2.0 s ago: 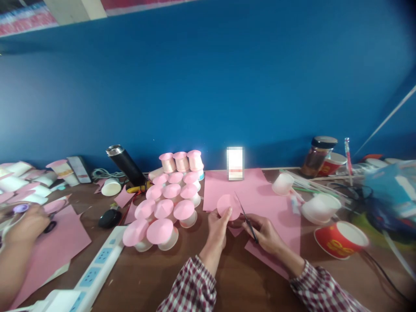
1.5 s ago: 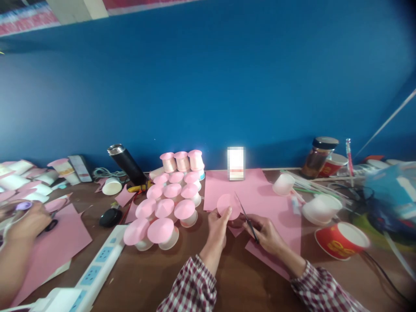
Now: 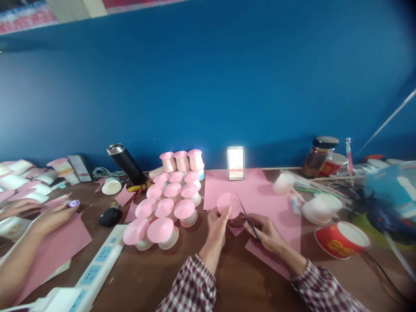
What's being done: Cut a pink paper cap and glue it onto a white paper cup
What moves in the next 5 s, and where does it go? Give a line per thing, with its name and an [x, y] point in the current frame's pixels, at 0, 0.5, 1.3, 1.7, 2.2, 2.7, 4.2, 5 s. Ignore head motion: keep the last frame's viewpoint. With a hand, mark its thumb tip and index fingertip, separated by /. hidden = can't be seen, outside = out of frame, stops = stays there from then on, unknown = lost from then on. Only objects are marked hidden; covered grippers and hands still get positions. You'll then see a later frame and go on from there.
black-handled scissors: [248, 218] [248, 217] [248, 217] [248, 217] [248, 217] [247, 218] [252, 211] [259, 201]
right hand: [243, 225]/[237, 219] [244, 224]/[237, 220] [244, 224]/[237, 219] [243, 224]/[237, 220] [244, 223]/[239, 222] [244, 224]/[240, 223] [247, 214]/[248, 201] [258, 207]/[257, 197]

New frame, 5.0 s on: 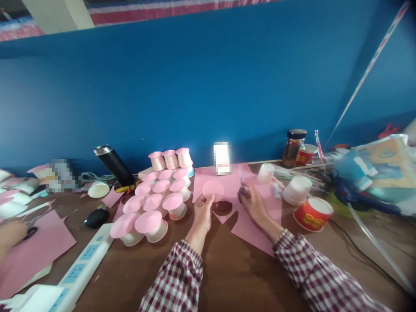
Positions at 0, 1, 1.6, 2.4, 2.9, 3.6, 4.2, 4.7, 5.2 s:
pink paper circle: [213, 191] [208, 189] [210, 189] [210, 189] [203, 188] [225, 195] [231, 205] [229, 200] [229, 202]
black-handled scissors: [242, 188] [225, 211] [225, 210] [227, 212] [239, 197] [243, 195] stops
left hand: [215, 194]/[214, 196] [209, 193]/[206, 196] [211, 194]/[208, 196] [210, 193]/[207, 196] [204, 191]/[201, 193] [218, 201]/[219, 192] [221, 197]/[220, 192] [225, 200]/[222, 192] [229, 204]/[223, 193]
right hand: [241, 193]/[240, 185] [224, 217]/[222, 216] [223, 218]/[219, 213] [224, 219]/[221, 213] [244, 202]/[244, 201] [238, 196]/[230, 198] [235, 206]/[230, 206] [235, 203]/[231, 195] [233, 204]/[231, 194]

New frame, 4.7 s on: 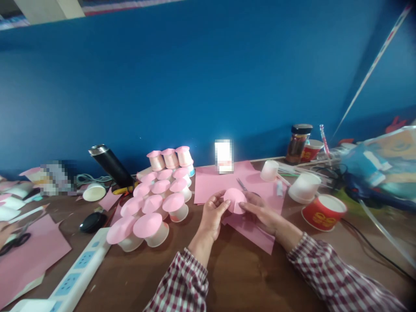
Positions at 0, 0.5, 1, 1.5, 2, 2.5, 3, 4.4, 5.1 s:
pink paper circle: [235, 199] [234, 202] [231, 206] [224, 226] [221, 238] stops
glue stick: [280, 188] [280, 188] [280, 188] [275, 190] [270, 193] [226, 207] [230, 217] [239, 204] [235, 204]
small translucent glue cap: hidden hidden hidden hidden hidden [217, 197] [222, 205] [201, 223] [205, 222]
left hand: [230, 199]/[226, 191] [234, 203]/[227, 192] [232, 210]/[222, 193] [224, 225]/[224, 216] [218, 243]/[214, 229] [212, 192]/[218, 187] [219, 201]/[227, 195] [207, 225]/[206, 216] [224, 266]/[223, 247]
right hand: [241, 202]/[236, 194] [239, 203]/[236, 192] [256, 192]/[255, 183] [274, 187]/[272, 185] [270, 200]/[267, 190] [232, 210]/[226, 205] [230, 210]/[227, 218] [238, 200]/[235, 205] [233, 206]/[233, 208]

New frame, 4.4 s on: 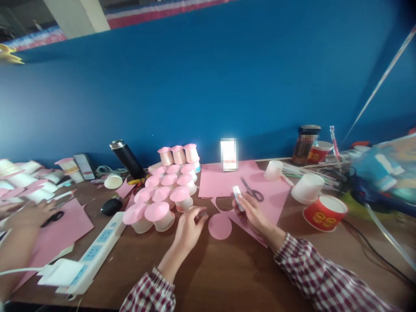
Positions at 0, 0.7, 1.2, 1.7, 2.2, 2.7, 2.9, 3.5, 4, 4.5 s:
pink paper circle: [220, 226] [219, 226] [226, 227] [229, 224] [228, 222] [224, 220] stops
glue stick: [239, 198] [235, 198] [241, 195] [240, 195] [240, 212] [236, 216] [235, 219] [233, 223] [237, 214] [235, 218]
left hand: [208, 215]/[208, 208] [222, 252]/[222, 236] [226, 253]/[227, 237] [230, 242]/[227, 235] [221, 232]/[225, 230] [215, 232]/[223, 231] stops
right hand: [237, 194]/[235, 199] [234, 199]/[233, 202] [239, 194]/[241, 202] [241, 197]/[241, 194] [238, 213]/[237, 210] [234, 216]/[235, 215] [232, 219]/[234, 219] [228, 227]/[231, 228] [233, 210]/[235, 219] [230, 219]/[233, 224]

